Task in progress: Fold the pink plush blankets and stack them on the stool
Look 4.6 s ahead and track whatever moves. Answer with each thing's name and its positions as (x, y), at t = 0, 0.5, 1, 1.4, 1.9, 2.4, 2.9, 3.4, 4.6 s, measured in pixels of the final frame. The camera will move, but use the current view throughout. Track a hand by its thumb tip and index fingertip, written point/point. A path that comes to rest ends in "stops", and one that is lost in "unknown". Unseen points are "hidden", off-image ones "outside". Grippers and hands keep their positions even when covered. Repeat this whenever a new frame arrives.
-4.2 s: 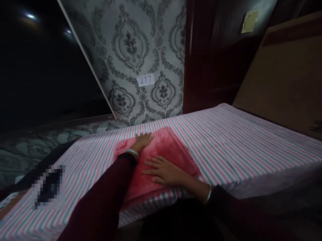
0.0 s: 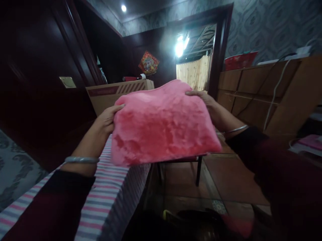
folded pink plush blanket: (164, 125) (189, 114) (189, 117) (188, 115) (187, 115) stops
right hand: (191, 91)/(184, 101) (207, 94)/(201, 102) (202, 102)/(201, 102) (203, 100)/(202, 101) unknown

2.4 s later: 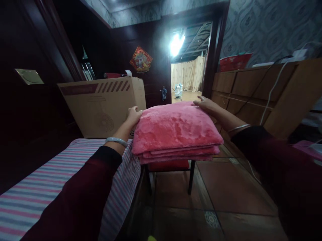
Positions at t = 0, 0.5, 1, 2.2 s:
left hand: (146, 111)/(143, 106) (169, 113)/(165, 111) (164, 113)/(159, 112) (175, 129)/(175, 118)
right hand: (187, 99)/(187, 95) (171, 109)/(171, 110) (172, 109)/(172, 109) (177, 113)/(177, 108)

